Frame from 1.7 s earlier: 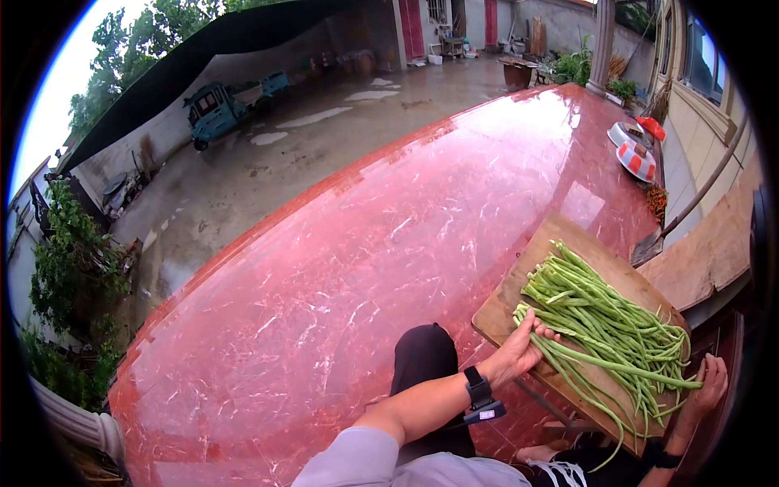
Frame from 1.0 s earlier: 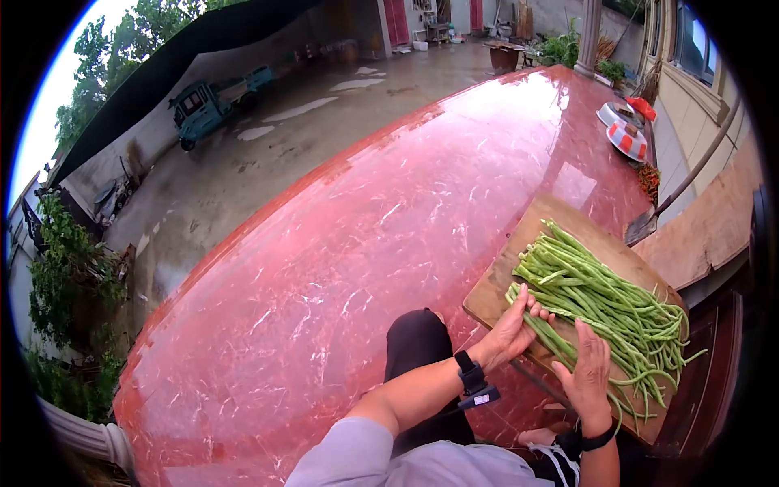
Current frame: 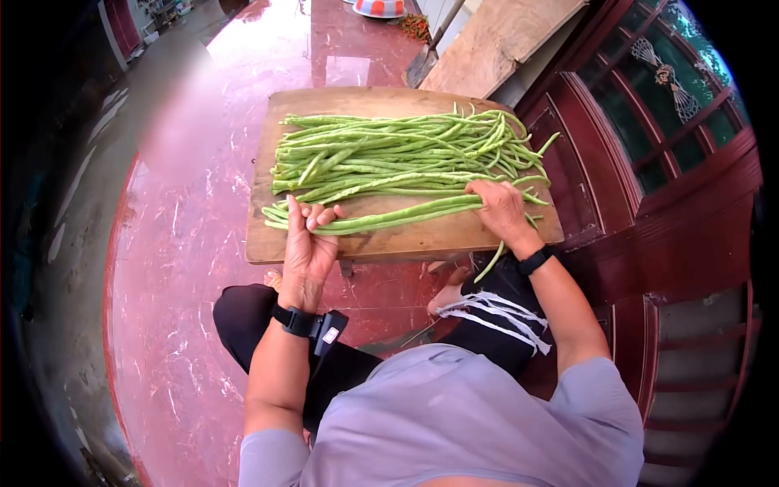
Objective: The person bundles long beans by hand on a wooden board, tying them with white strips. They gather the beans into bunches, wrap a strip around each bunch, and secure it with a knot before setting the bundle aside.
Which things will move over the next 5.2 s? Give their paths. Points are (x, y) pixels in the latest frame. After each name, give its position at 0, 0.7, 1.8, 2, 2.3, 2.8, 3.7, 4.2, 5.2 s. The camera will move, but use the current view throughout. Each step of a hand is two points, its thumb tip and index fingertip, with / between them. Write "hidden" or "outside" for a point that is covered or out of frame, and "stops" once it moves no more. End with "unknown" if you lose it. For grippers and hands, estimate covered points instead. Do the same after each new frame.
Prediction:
bunch of green long beans: (402, 215) (391, 232) (376, 238) (375, 236) (371, 238) (391, 230) (423, 223) (413, 223) (404, 229)
left hand: (285, 197)/(302, 214) (302, 203)/(321, 221) (306, 203)/(337, 205) (307, 206)/(333, 201) (304, 207)/(326, 203) (302, 203)/(322, 219) (299, 201)/(317, 220) (295, 203)/(317, 217) (300, 208)/(325, 215)
right hand: (477, 196)/(474, 192) (555, 209)/(543, 188) (381, 209)/(375, 198) (379, 222)/(374, 210) (378, 225)/(373, 214) (372, 242)/(373, 221) (517, 211)/(519, 203) (553, 211)/(545, 194) (410, 196)/(409, 182)

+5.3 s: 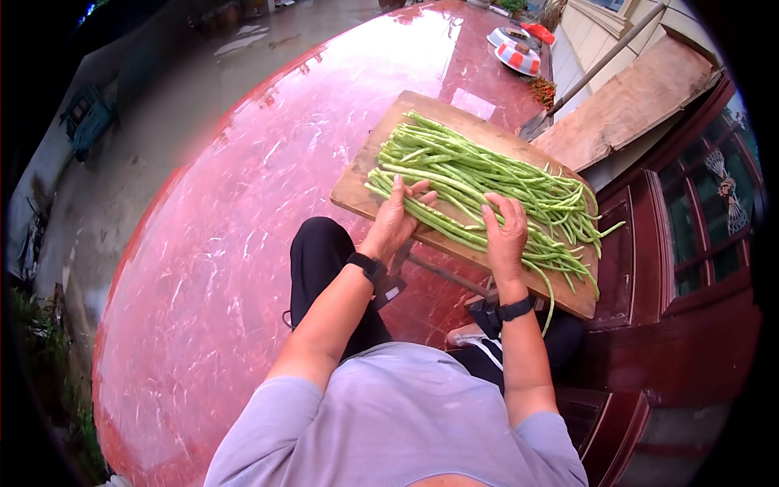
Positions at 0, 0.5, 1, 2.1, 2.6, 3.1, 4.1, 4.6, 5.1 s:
left hand: (394, 178)/(410, 193) (405, 180)/(424, 181) (401, 180)/(426, 189) (395, 177)/(407, 195) stops
right hand: (485, 209)/(489, 197) (474, 229)/(477, 217) (469, 232)/(471, 220) (554, 226)/(550, 215) (446, 199)/(451, 184) (451, 195)/(453, 183) (466, 228)/(471, 217) (594, 248)/(592, 234) (460, 211)/(462, 200)

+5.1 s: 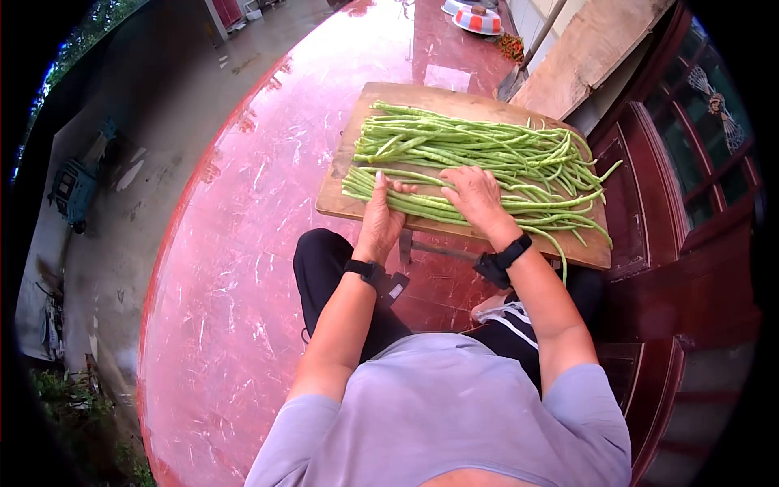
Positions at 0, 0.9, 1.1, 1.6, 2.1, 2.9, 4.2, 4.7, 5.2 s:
left hand: (377, 173)/(389, 181) (378, 174)/(391, 183) (379, 175)/(395, 180) (382, 173)/(401, 176) (384, 177)/(394, 177) (397, 181)/(403, 168) (387, 173)/(392, 176) stops
right hand: (446, 191)/(446, 179) (445, 187)/(450, 176) (453, 182)/(456, 173) (448, 202)/(447, 193) (449, 198)/(448, 187) (443, 196)/(442, 185) (543, 183)/(534, 175) (440, 179)/(439, 170) (452, 179)/(454, 173)

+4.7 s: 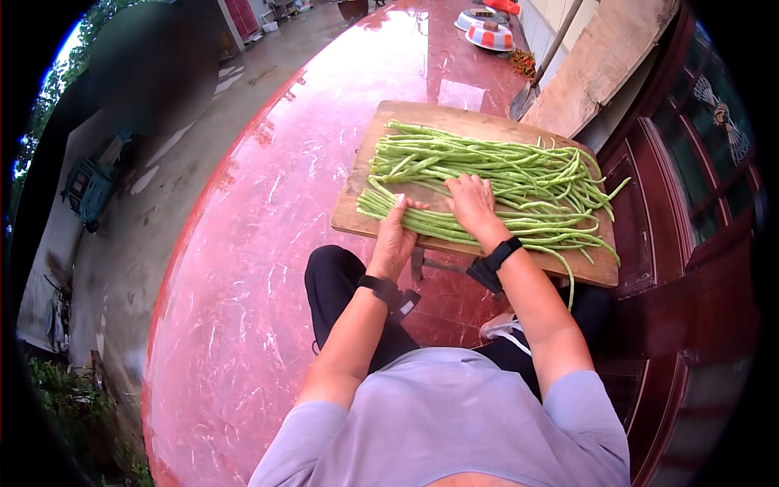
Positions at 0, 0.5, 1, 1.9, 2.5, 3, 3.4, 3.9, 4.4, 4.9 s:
right hand: (451, 199)/(451, 190) (462, 199)/(464, 194) (443, 217)/(443, 210) (574, 224)/(566, 207) (465, 202)/(468, 191) (465, 196)/(468, 187) (463, 194)/(467, 188) (467, 170)/(467, 170) (463, 212)/(463, 207) (488, 217)/(488, 210)

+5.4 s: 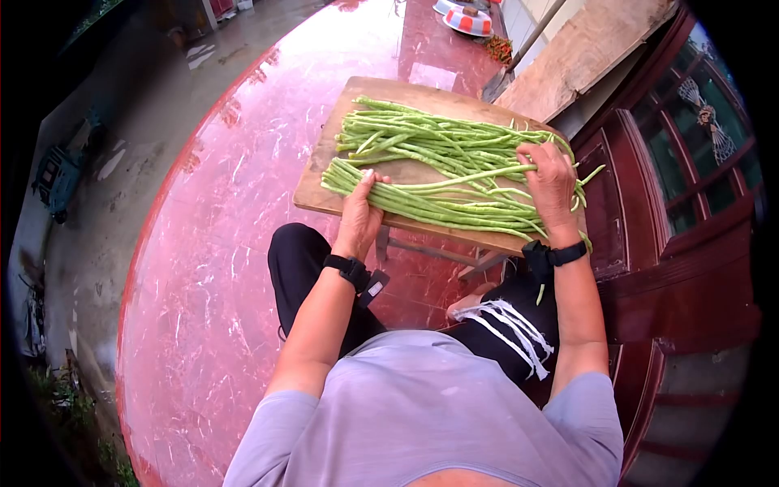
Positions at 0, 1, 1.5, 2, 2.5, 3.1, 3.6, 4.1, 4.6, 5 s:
bunch of green long beans: (438, 209) (424, 206) (424, 202) (422, 204) (427, 205) (429, 205) (424, 205) (425, 205) (423, 203) (420, 201)
left hand: (370, 173)/(370, 172) (372, 174)/(372, 172) (374, 175)/(385, 164) (372, 176)/(376, 171) (373, 171)/(371, 171) (374, 173)/(372, 172) (374, 173)/(372, 169) (374, 173)/(372, 170) (374, 175)/(387, 166) (374, 178)/(388, 168)
right hand: (524, 158)/(526, 152) (432, 166)/(434, 158) (447, 198)/(442, 187) (448, 203)/(444, 195) (470, 204)/(473, 198) (448, 169)/(448, 156) (434, 145)/(437, 144) (450, 139)/(451, 127) (439, 191)/(435, 185) (437, 190)/(434, 185)

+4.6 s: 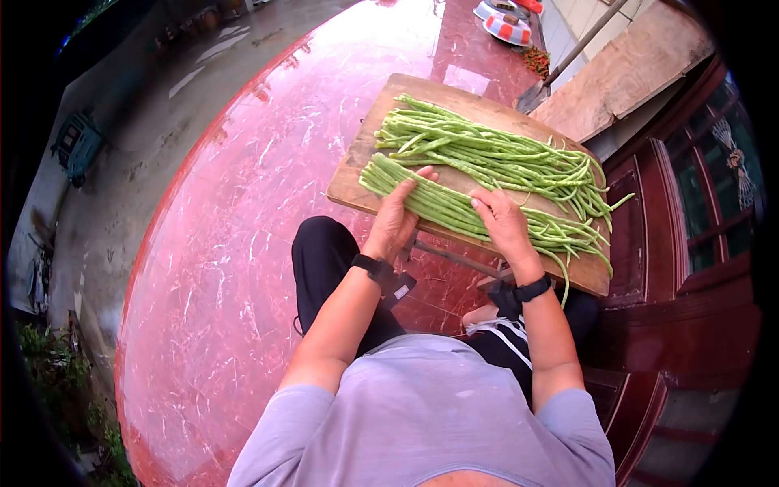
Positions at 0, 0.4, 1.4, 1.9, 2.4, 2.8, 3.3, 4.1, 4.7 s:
bunch of green long beans: (460, 212) (457, 210) (473, 215) (479, 221) (487, 228) (487, 229) (482, 227) (455, 217) (452, 209)
white tying strip: (514, 324) (514, 324) (514, 324) (514, 324) (514, 324) (572, 328) (615, 293) (485, 167) (442, 168)
left hand: (414, 178)/(427, 170) (415, 181)/(429, 172) (419, 171)/(417, 170) (431, 177)/(437, 179) (433, 169)/(435, 174) (434, 169)/(436, 175) (430, 180)/(432, 180) (438, 182)/(442, 171) (438, 179)/(442, 170)
right hand: (477, 202)/(474, 195) (475, 201)/(473, 196) (442, 215)/(452, 187) (445, 224)/(458, 189) (563, 349)/(568, 343) (572, 335)/(572, 336) (631, 315)/(628, 316) (500, 158)/(488, 147) (457, 159)/(445, 155)

